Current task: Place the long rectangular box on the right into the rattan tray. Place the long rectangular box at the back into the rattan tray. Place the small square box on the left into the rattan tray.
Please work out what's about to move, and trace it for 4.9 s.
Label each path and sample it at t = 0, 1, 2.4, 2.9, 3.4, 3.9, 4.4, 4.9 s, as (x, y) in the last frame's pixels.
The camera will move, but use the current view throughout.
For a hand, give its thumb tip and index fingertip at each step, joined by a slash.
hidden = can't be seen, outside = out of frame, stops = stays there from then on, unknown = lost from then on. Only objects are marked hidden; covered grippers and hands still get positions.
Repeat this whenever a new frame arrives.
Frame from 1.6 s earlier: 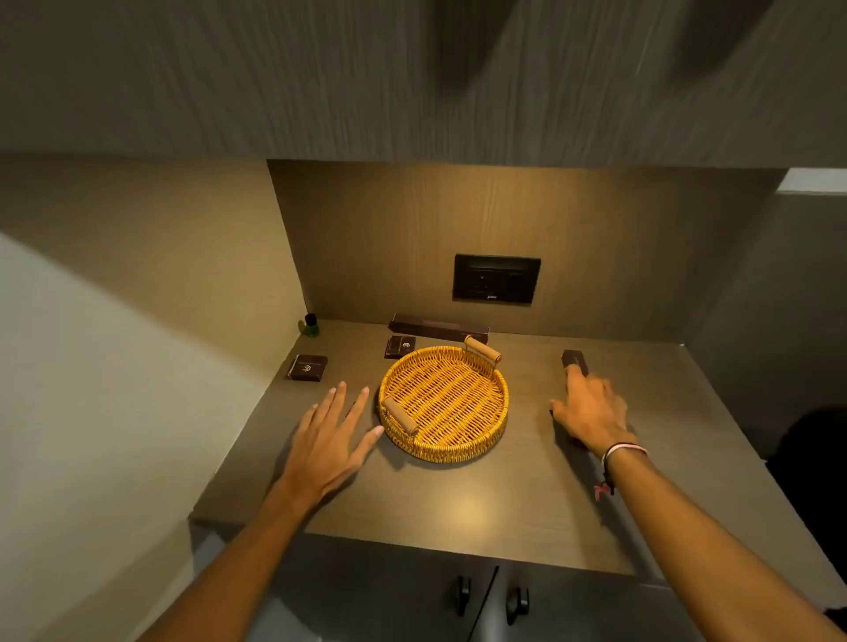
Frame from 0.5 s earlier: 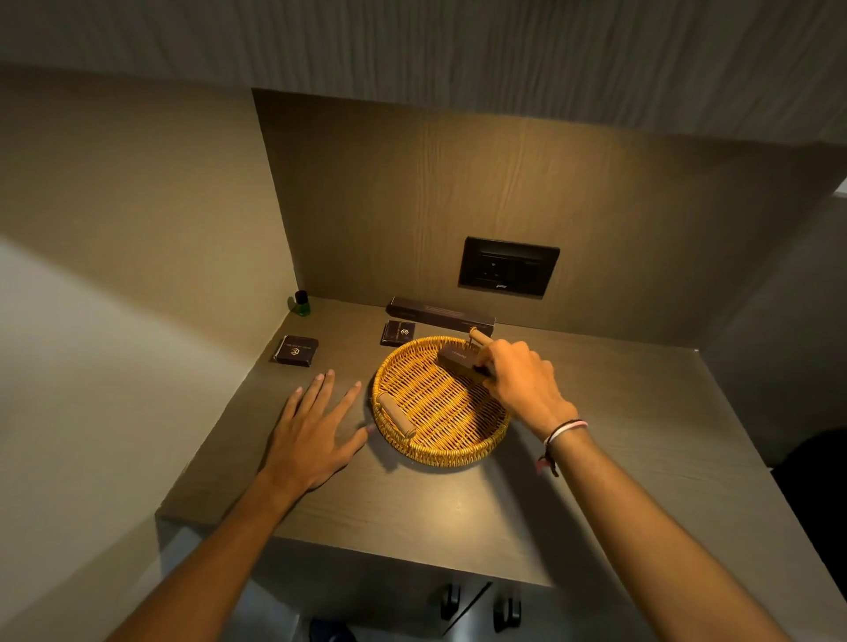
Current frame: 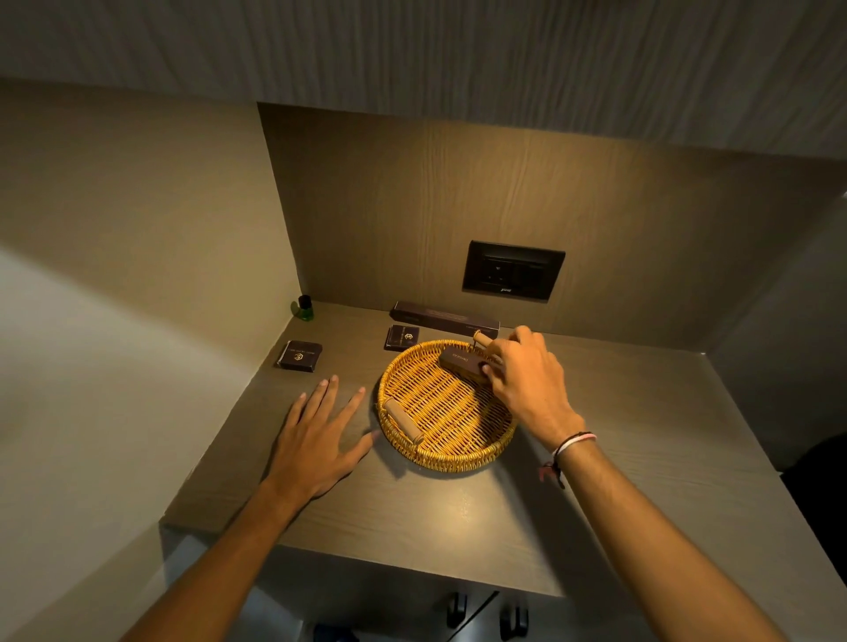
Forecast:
long dark brown box: (445, 319) (445, 319) (442, 424) stops
small square brown box: (401, 338) (401, 338) (401, 338) (401, 338) (401, 338) (404, 337) (407, 315) (475, 398)
left hand: (373, 433)/(359, 385) (373, 432)/(359, 383) (373, 433)/(359, 385) (373, 434)/(360, 385) (356, 380)/(359, 368) (393, 348)/(411, 329) (400, 330)/(418, 296) (462, 406)/(492, 380)
right hand: (486, 365)/(490, 344) (500, 336)/(492, 316) (477, 463)/(468, 424) (564, 317)/(565, 317) (569, 400)/(575, 375) (563, 412)/(576, 382) stops

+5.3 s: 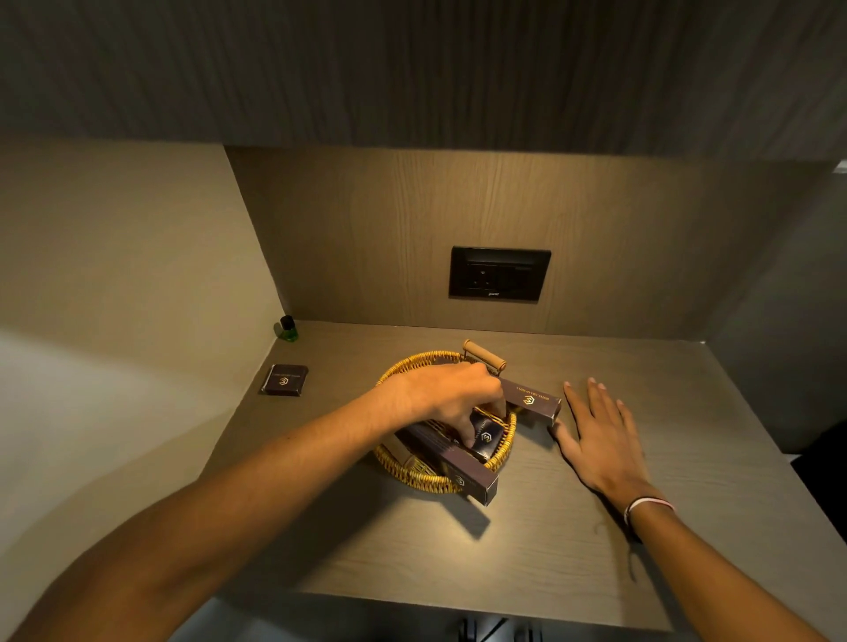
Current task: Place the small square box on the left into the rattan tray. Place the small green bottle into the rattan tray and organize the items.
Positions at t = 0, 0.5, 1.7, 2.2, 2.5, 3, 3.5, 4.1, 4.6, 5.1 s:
small square brown box: (285, 380) (285, 380) (458, 419) (452, 415) stops
small green bottle: (288, 328) (288, 328) (288, 328) (288, 328) (299, 327) (314, 325) (330, 323) (400, 374) stops
left hand: (473, 434)/(497, 405) (284, 401)/(306, 364) (445, 428)/(477, 407) (390, 360)/(401, 348) (300, 331)/(309, 306) (288, 330)/(286, 323) (322, 324)/(328, 319) (397, 370)/(407, 367) (399, 371)/(419, 350) (398, 382)/(386, 365)
right hand: (558, 419)/(572, 383) (559, 419)/(573, 383) (559, 417)/(573, 382) (558, 419)/(573, 383) (560, 421)/(573, 384) (558, 419)/(572, 384) (559, 418)/(572, 383) (559, 417)/(573, 382) (557, 419)/(571, 383) (569, 357)/(575, 393)

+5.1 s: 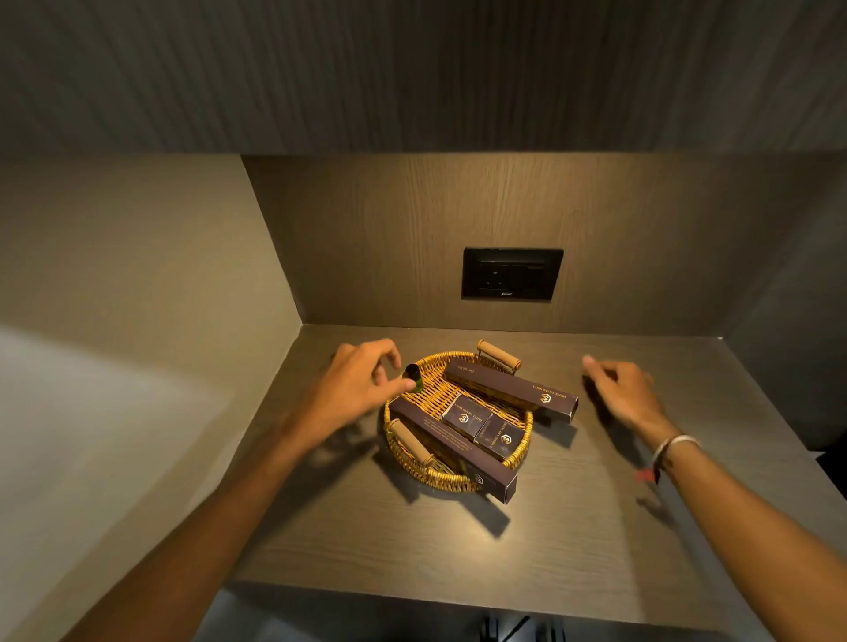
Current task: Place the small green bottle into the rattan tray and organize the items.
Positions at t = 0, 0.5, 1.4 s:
round rattan tray: (458, 420) (461, 421) (476, 415)
left hand: (413, 383)/(400, 367) (429, 436)/(402, 417) (424, 386)/(417, 365)
right hand: (583, 355)/(590, 392) (482, 349)/(485, 337) (536, 370)/(552, 368)

